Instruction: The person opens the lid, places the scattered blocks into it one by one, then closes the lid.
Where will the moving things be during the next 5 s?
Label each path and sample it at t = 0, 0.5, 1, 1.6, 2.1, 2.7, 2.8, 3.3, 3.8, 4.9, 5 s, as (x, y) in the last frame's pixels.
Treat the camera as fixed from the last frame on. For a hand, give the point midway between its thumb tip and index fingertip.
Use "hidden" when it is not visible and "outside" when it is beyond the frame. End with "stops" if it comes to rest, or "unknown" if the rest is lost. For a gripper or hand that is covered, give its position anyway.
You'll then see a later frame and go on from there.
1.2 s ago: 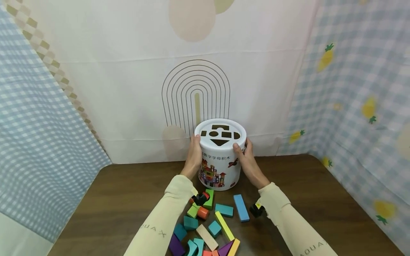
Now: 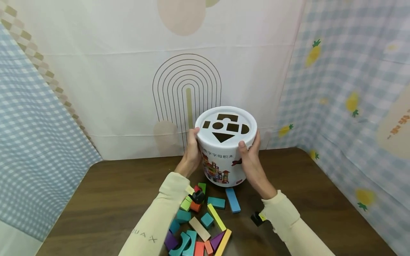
white printed toy bucket: (225, 157) (250, 172) (262, 184) (263, 192) (258, 193) (259, 194) stops
white shape-sorter lid: (226, 127) (252, 138) (265, 149) (267, 158) (266, 160) (267, 159) (267, 160) (266, 160) (266, 161) (268, 155) (267, 157)
left hand: (205, 125) (226, 134) (236, 143) (238, 149) (236, 151) (265, 162) (270, 169) (273, 177) (272, 177) (276, 171) (275, 172)
right hand: (251, 133) (283, 145) (298, 158) (298, 168) (290, 172) (280, 178) (280, 178) (279, 181) (280, 182) (286, 180) (289, 178)

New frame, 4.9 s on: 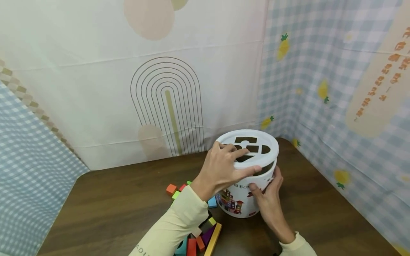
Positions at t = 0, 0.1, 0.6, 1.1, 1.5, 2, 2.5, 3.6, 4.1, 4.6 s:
white printed toy bucket: (242, 189) (242, 189) (243, 186) (244, 180) stops
white shape-sorter lid: (247, 148) (246, 151) (244, 146) (206, 124) (179, 134) (172, 155) (176, 167) (184, 164) stops
left hand: (255, 163) (254, 163) (250, 153) (200, 127) (168, 133) (161, 155) (161, 170) (181, 189) (183, 192) (176, 194)
right hand: (266, 171) (268, 168) (277, 154) (275, 155) stops

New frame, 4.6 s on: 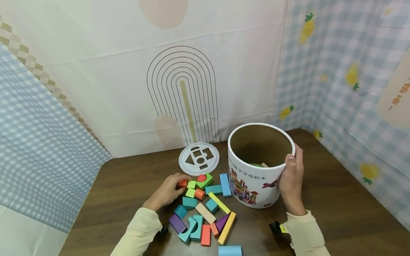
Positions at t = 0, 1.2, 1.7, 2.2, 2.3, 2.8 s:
orange cube block: (183, 183) (209, 152) (238, 134) (259, 144) (261, 144) hidden
left hand: (191, 184) (214, 154) (243, 136) (263, 146) (265, 145) unknown
right hand: (291, 147) (286, 139) (286, 139) (289, 144) (290, 144) unknown

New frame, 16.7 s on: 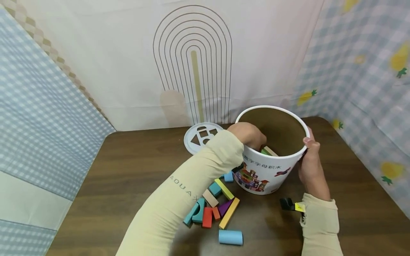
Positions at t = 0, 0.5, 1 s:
left hand: (254, 154) (271, 157) (286, 133)

